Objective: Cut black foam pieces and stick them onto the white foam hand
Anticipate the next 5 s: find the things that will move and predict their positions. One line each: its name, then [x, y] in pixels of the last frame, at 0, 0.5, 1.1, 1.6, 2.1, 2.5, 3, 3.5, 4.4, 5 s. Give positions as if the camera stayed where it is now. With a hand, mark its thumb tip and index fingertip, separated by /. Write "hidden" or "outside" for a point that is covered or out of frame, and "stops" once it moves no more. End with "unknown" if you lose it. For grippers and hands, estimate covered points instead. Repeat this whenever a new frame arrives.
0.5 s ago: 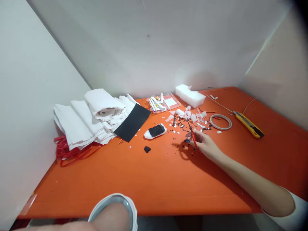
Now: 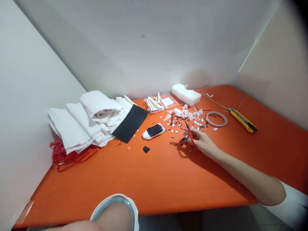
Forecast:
red-handled scissors: [191, 134] [195, 135] [196, 135] [196, 125] [191, 125] stops
roll of white tape: [217, 119] [217, 119] [217, 119] [217, 119] [216, 118] [217, 115] [187, 125] [187, 129] [184, 135] [183, 135]
right hand: [185, 139]/[185, 136] [184, 139]/[185, 136] [185, 138]/[186, 136] [196, 128]/[193, 126] [214, 121]/[213, 122] [219, 119]/[217, 119] [190, 134]/[186, 135] [190, 137]/[185, 138] [187, 140]/[183, 142] [187, 140]/[185, 143]

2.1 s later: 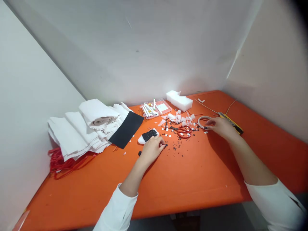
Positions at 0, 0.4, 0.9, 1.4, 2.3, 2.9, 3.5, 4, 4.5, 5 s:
roll of white tape: [206, 123] [207, 120] [178, 130] [177, 133] [174, 139] stops
left hand: [164, 145]/[164, 146] [159, 141]/[165, 140] [167, 141]/[167, 142] [170, 142]/[171, 138] [174, 145]/[175, 142] [175, 145]/[176, 145] [175, 146]/[175, 148] [176, 148]/[173, 151] [176, 148]/[173, 152] [173, 146]/[176, 141]
right hand: [205, 126]/[204, 126] [209, 123]/[207, 124] [181, 139]/[177, 139] [180, 142]/[176, 142] [178, 144]/[175, 146] [178, 144]/[177, 147] [180, 145]/[178, 147] [181, 146]/[179, 149] [180, 146]/[178, 148] [180, 144]/[176, 145]

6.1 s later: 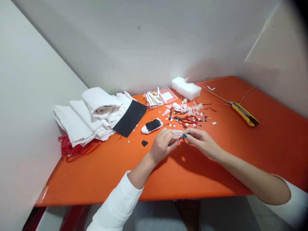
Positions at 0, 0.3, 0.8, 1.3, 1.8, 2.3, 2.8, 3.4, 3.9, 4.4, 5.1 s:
roll of white tape: [179, 133] [180, 132] [181, 131] [181, 135] [180, 135] [227, 100] [219, 109] stops
small piece of white tape: hidden hidden hidden hidden hidden [171, 125] [179, 128] [180, 127] [185, 129] [183, 131] [183, 134]
left hand: [179, 139]/[178, 142] [181, 140]/[180, 130] [178, 137]/[179, 136] [180, 140]/[177, 144] [181, 142]/[181, 143] [170, 127]/[171, 126] [162, 124]/[178, 129] [163, 124]/[181, 128] [174, 131]/[186, 130] [177, 138]/[182, 131] [142, 143]/[137, 142]
right hand: [184, 137]/[183, 141] [186, 134]/[181, 136] [184, 136]/[177, 134] [184, 137]/[183, 141] [185, 136]/[184, 140] [225, 105]/[218, 102] [217, 112]/[217, 110] [201, 116]/[197, 117] [186, 129]/[188, 132] [185, 133]/[187, 135] [184, 134]/[187, 136]

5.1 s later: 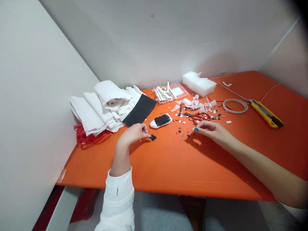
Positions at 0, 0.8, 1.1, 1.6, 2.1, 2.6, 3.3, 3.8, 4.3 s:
left hand: [151, 136]/[145, 135] [150, 133]/[152, 136] [152, 139]/[148, 137] [157, 135]/[156, 137] [160, 135]/[161, 136] [161, 136]/[161, 138] [191, 129]/[187, 130] [192, 126]/[189, 125] [195, 128]/[194, 126]

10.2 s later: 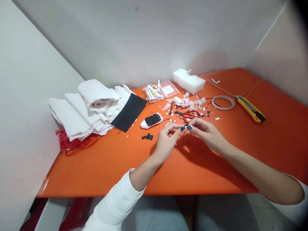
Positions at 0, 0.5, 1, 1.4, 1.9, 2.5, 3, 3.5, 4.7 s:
left hand: [183, 128]/[184, 128] [185, 131]/[185, 129] [186, 131]/[185, 131] [187, 133]/[186, 133] [184, 130]/[185, 128] [186, 131]/[185, 131] [184, 129]/[182, 134] [184, 131]/[180, 136] [184, 133]/[181, 136]
right hand: [188, 128]/[191, 131] [188, 128]/[192, 131] [189, 127]/[192, 131] [189, 127]/[191, 130] [189, 128]/[191, 131] [188, 128]/[190, 131] [189, 130]/[184, 129] [189, 131]/[184, 132] [189, 132]/[186, 133]

